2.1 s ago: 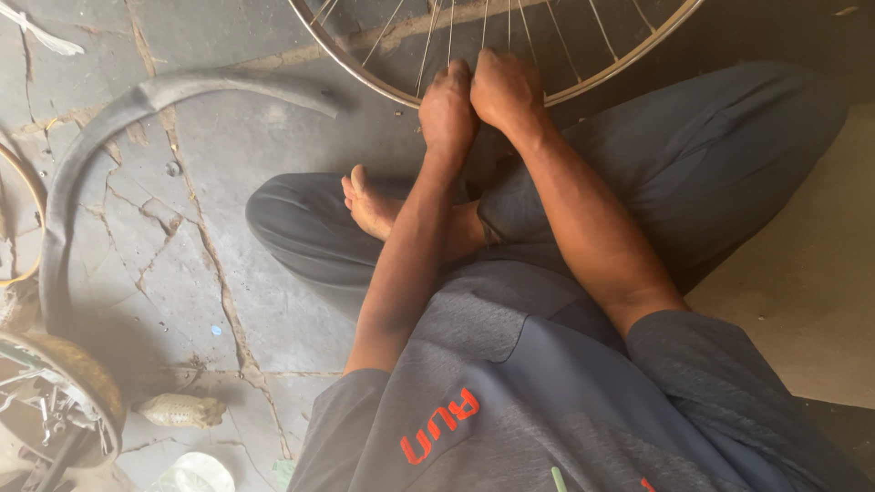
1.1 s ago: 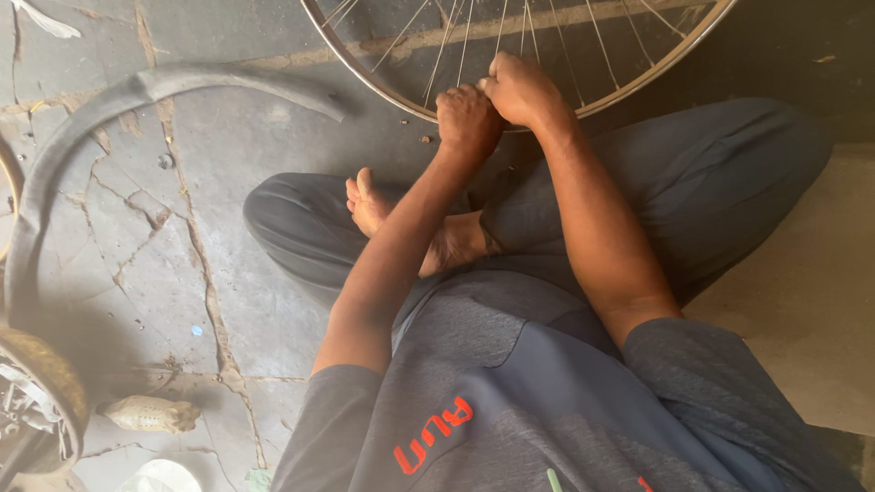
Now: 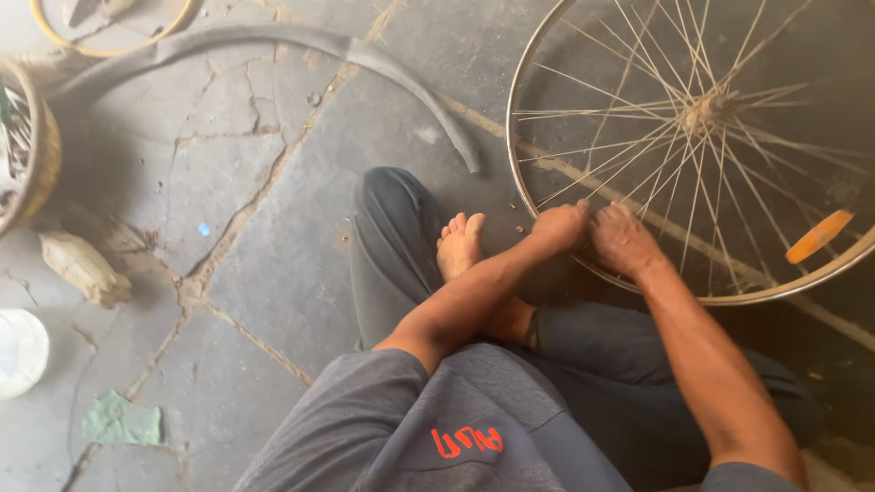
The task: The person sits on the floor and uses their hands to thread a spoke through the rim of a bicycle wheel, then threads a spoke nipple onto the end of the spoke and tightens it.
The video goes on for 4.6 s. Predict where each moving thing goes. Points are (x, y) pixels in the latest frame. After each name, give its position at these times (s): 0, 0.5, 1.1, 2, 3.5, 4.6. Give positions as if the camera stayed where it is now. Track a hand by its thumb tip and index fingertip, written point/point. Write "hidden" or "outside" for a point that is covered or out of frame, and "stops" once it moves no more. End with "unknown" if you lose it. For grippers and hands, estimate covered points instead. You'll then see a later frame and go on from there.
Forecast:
spoked bicycle wheel: (704, 113) (724, 119) (736, 114) (744, 133) (767, 112) (770, 102)
small round metal spoke wrench: hidden (586, 203) (596, 204) hidden (613, 178) (633, 233)
left hand: (581, 225)/(576, 214) (574, 200)/(533, 176) (590, 192)/(572, 193) (594, 179)/(587, 181) (601, 177)/(596, 182) (623, 221)/(633, 229)
right hand: (599, 238)/(592, 227) (589, 215)/(590, 196) (595, 217)/(601, 186) (604, 202)/(600, 183) (617, 181)/(618, 174) (639, 217)/(637, 226)

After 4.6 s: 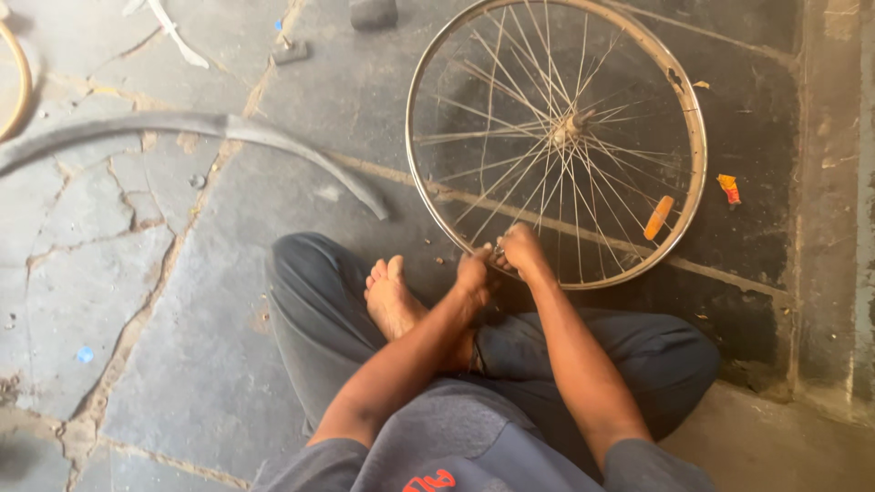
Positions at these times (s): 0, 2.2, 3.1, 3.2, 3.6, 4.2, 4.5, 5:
spoked bicycle wheel: (563, 131) (575, 261) (551, 218) (547, 207) (537, 187) (548, 177) (564, 161) (567, 163)
small round metal spoke wrench: (498, 251) hidden hidden hidden (458, 232) (470, 249) (467, 250) hidden
left hand: (487, 243)/(496, 248) (459, 239)/(456, 245) (448, 225)/(442, 228) (449, 226)/(441, 228) (454, 232)/(438, 227) (464, 242)/(454, 244) (457, 240)/(450, 240) (454, 237)/(444, 243)
right hand: (498, 237)/(499, 245) (490, 259)/(497, 265) (477, 240)/(478, 239) (476, 242)/(475, 240) (470, 236)/(464, 232) (486, 244)/(483, 229) (479, 249)/(473, 242) (472, 251)/(471, 250)

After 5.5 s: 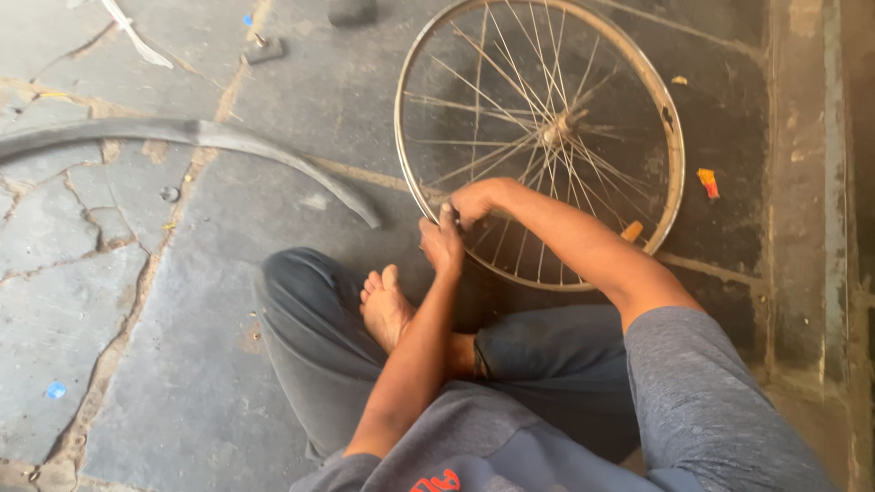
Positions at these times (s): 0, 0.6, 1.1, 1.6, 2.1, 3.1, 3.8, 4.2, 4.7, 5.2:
spoked bicycle wheel: (551, 134) (544, 123) (535, 128) (537, 118) (541, 114) (544, 129) (548, 189) (533, 214) (517, 247) (457, 282)
small round metal spoke wrench: hidden hidden (449, 216) (450, 221) (452, 216) hidden (460, 223) (463, 248) (462, 268) (477, 280)
left hand: (445, 205)/(436, 219) (464, 214)/(445, 219) (442, 213)/(410, 213) (436, 212)/(425, 218) (442, 205)/(425, 217) (438, 209)/(425, 222) (445, 217)/(422, 226) (449, 236)/(440, 243) (423, 231)/(427, 253) (428, 262)/(432, 271)
right hand: (466, 232)/(461, 228) (476, 224)/(471, 223) (451, 214)/(439, 210) (443, 212)/(442, 211) (460, 224)/(448, 208) (458, 226)/(460, 224) (470, 224)/(470, 218) (474, 234)/(488, 226) (464, 264)/(468, 251) (462, 292)/(474, 295)

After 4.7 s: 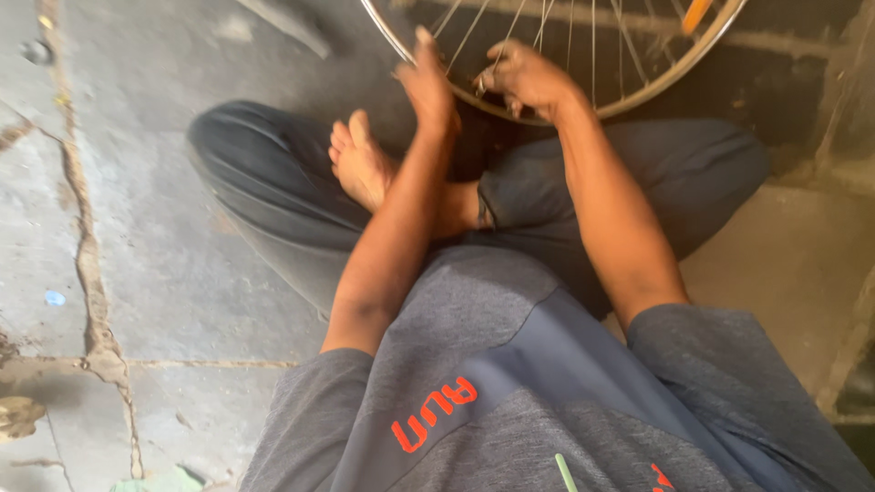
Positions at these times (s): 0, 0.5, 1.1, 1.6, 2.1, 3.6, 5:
spoked bicycle wheel: (561, 34) (480, 99) (495, 89) (495, 89) (490, 92) (516, 33) (496, 51)
small round metal spoke wrench: (484, 82) (506, 93) (530, 104) (518, 103) (536, 106) hidden (519, 53)
left hand: (424, 34)/(435, 64) (439, 79)/(445, 88) (462, 82)/(466, 91) (438, 60)/(436, 69) (419, 46)/(423, 54) (426, 34)/(423, 40) (415, 29)/(407, 30)
right hand: (487, 78)/(490, 52) (487, 103)/(502, 105) (522, 90)/(528, 99) (523, 85)/(525, 94) (549, 103)/(544, 104) (511, 71)/(525, 48) (519, 31)/(528, 42)

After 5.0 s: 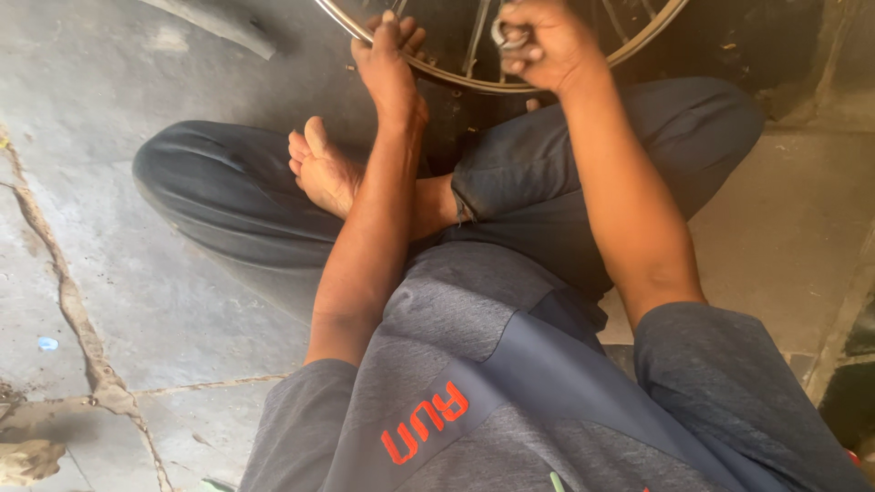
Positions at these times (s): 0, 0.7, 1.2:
spoked bicycle wheel: (485, 30) (508, 42) (519, 44)
small round metal spoke wrench: (510, 36) (492, 53) (463, 52)
left hand: (387, 20)/(380, 18) (389, 21)/(384, 20) (406, 24)/(396, 30)
right hand: (507, 10)/(520, 22) (503, 42)/(498, 39) (467, 24)/(465, 37)

